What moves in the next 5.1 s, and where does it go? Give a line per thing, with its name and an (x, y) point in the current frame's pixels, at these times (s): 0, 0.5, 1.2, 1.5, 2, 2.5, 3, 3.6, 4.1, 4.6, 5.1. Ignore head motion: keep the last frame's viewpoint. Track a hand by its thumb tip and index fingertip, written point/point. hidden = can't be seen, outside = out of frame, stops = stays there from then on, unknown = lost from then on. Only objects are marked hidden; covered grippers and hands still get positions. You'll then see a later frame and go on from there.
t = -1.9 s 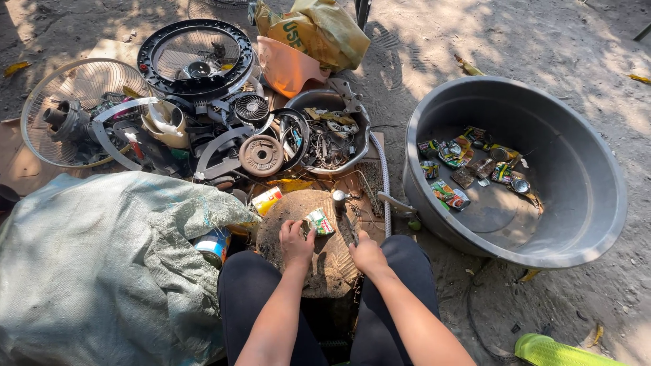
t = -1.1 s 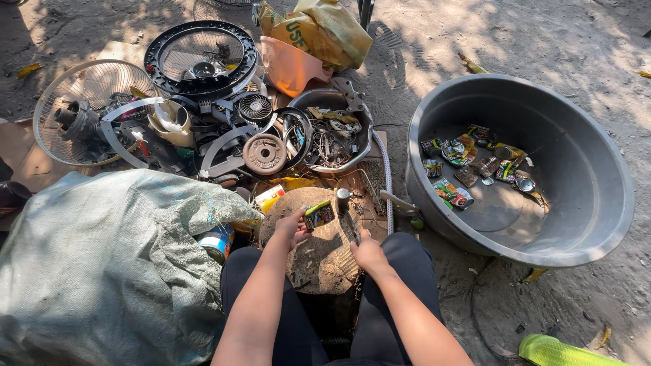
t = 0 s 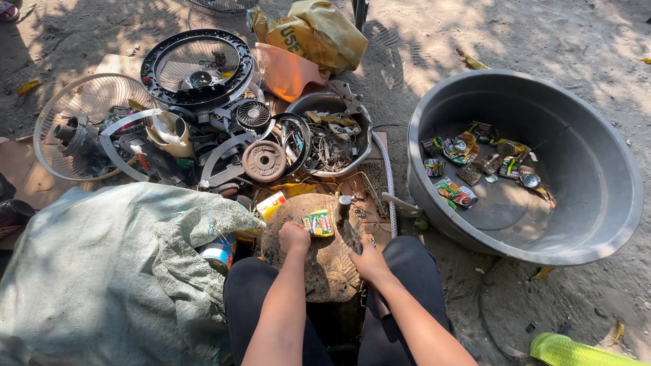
ball-peen hammer: (348, 229) (336, 230) (330, 222) (331, 224) (329, 226) (344, 238) (331, 239) (325, 233) (330, 231) (352, 224) (351, 227)
left hand: (302, 231)/(306, 229) (304, 231)/(307, 230) (306, 232)/(306, 231) (307, 231)/(305, 231) (305, 233)/(305, 231) (305, 233)/(306, 230) (305, 234)/(306, 232) (303, 235)/(305, 234) (303, 234)/(306, 234) (303, 233)/(301, 234) (309, 244)/(302, 217)
right hand: (351, 253)/(356, 249) (335, 254)/(341, 251) (333, 245)/(340, 244) (334, 251)/(339, 250) (332, 249)/(339, 248) (345, 265)/(350, 263) (339, 260)/(344, 260) (328, 253)/(332, 251) (333, 254)/(338, 254) (354, 248)/(360, 244) (354, 248)/(360, 244)

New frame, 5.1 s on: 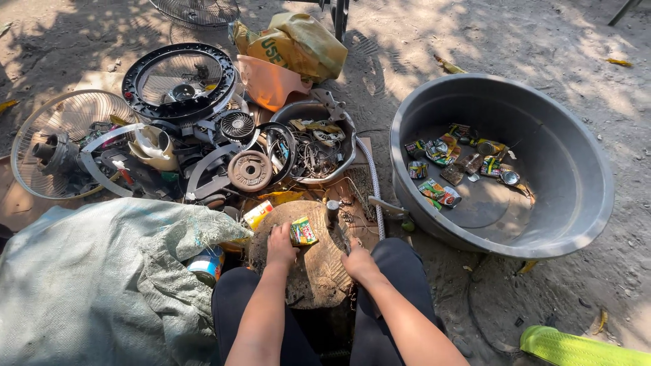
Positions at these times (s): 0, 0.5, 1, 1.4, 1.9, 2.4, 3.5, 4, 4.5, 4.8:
ball-peen hammer: (339, 231) (340, 227) (340, 231) (340, 231) (326, 213) (319, 227) (337, 225) (318, 229) (335, 232) (336, 233)
left hand: (298, 249)/(290, 223) (293, 222)/(292, 240) (294, 233)/(292, 232) (294, 235)/(294, 232) (293, 237)/(294, 233) stops
right hand: (342, 252)/(349, 248) (344, 248)/(350, 245) (345, 253)/(351, 252) (344, 253)/(349, 253) (327, 238)/(331, 235) (323, 249)/(327, 251) (340, 246)/(346, 245) (328, 250)/(333, 251) (336, 255)/(342, 256) (335, 256)/(345, 260)

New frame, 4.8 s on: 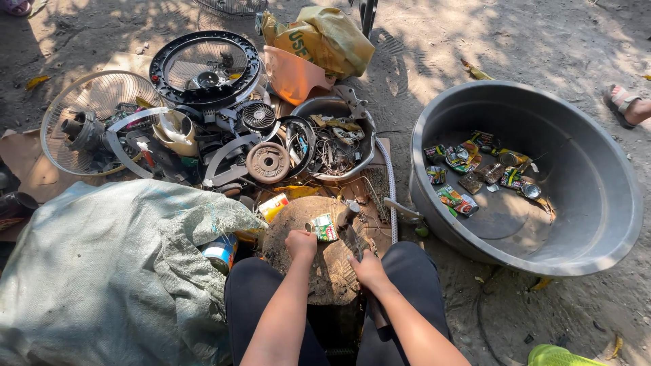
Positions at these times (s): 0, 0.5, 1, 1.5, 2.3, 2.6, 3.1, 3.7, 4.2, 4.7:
ball-peen hammer: (351, 235) (346, 214) (344, 240) (353, 250) (345, 245) (341, 258) (362, 239) (360, 242) (347, 240) (348, 242)
right hand: (350, 258)/(359, 263) (339, 237)/(349, 235) (349, 265)/(356, 263) (356, 280)/(353, 269) (348, 277)/(351, 268) (353, 293)/(356, 282) (365, 274)/(368, 261) (363, 277)/(367, 267) (354, 278)/(354, 264) (356, 284)/(357, 272)

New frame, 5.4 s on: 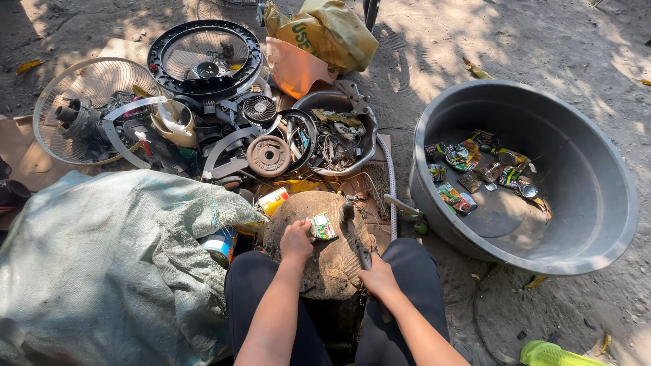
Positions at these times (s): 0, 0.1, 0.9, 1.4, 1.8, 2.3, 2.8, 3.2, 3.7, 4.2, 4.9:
ball-peen hammer: (357, 239) (359, 239) (360, 240) (360, 236) (351, 225) (351, 223) (349, 247) (347, 258) (365, 248) (339, 235) (344, 255)
left hand: (312, 240)/(310, 223) (312, 241)/(310, 224) (306, 218)/(300, 233) (307, 232)/(306, 228) (308, 232)/(307, 229) (309, 232)/(307, 229) (306, 236)/(307, 236) (306, 235)/(307, 235) (307, 233)/(305, 234) (307, 235)/(307, 236) (308, 236)/(309, 238)
right hand: (362, 275)/(364, 267) (364, 276)/(366, 264) (361, 275)/(363, 266) (364, 273)/(367, 266) (351, 263)/(354, 255) (353, 261)/(354, 248) (357, 283)/(360, 278) (356, 294)/(355, 283) (365, 277)/(367, 276) (343, 269)/(345, 260) (354, 288)/(353, 276)

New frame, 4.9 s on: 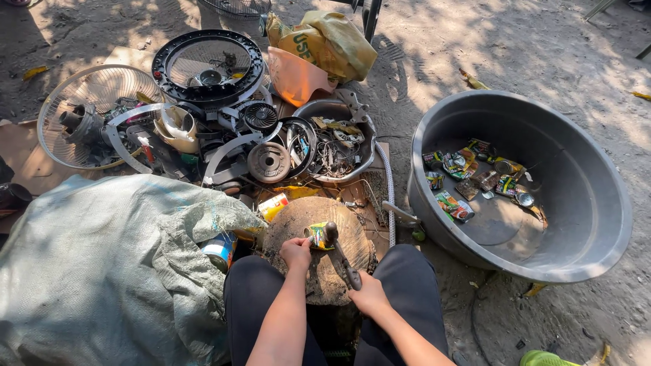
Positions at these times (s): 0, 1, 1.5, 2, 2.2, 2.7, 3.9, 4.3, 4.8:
ball-peen hammer: (343, 260) (346, 247) (355, 255) (356, 250) (357, 250) (357, 253) (352, 246) (342, 243) (351, 229)
left hand: (307, 242)/(308, 244) (308, 243)/(310, 248) (308, 243)/(302, 234) (310, 252)/(312, 227) (320, 255)/(311, 232) (304, 229)/(307, 242) (305, 239)/(306, 240) (303, 236)/(305, 241) (304, 242)/(303, 242)
right hand: (353, 293)/(352, 282) (353, 281)/(356, 273) (364, 286)/(369, 279) (362, 283)/(367, 279) (363, 284)/(366, 279) (362, 286)/(367, 280) (357, 276)/(360, 274) (343, 276)/(346, 264) (348, 264)/(352, 257)

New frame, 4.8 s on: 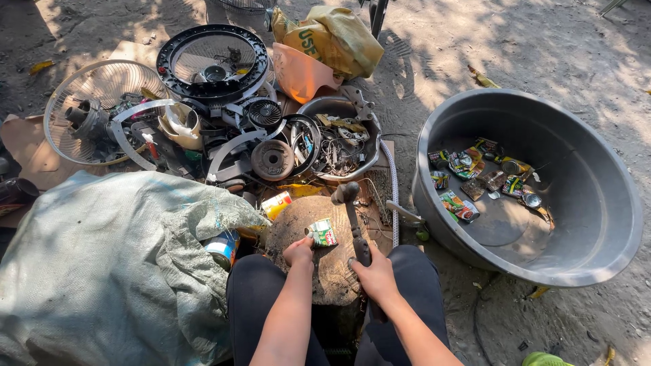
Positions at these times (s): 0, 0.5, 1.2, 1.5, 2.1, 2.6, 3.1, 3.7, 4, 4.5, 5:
ball-peen hammer: (356, 228) (350, 251) (362, 251) (361, 238) (353, 248) (356, 237) (357, 242) (359, 245) (359, 244) (346, 226) (354, 232)
left hand: (309, 240)/(308, 239) (310, 237)/(309, 242) (317, 248)/(310, 230) (322, 248)/(310, 232) (318, 250)/(314, 238) (317, 252)/(315, 240) (319, 250)/(313, 236) (318, 236)/(304, 227) (316, 238)/(314, 235) stops
right hand: (353, 262)/(357, 256) (356, 280)/(360, 278) (365, 281)/(368, 280) (361, 272)/(366, 266) (356, 281)/(358, 271) (360, 272)/(362, 260) (364, 276)/(366, 271) (365, 276)/(367, 271) (363, 276)/(367, 273) (343, 260)/(347, 253) (354, 265)/(359, 261)

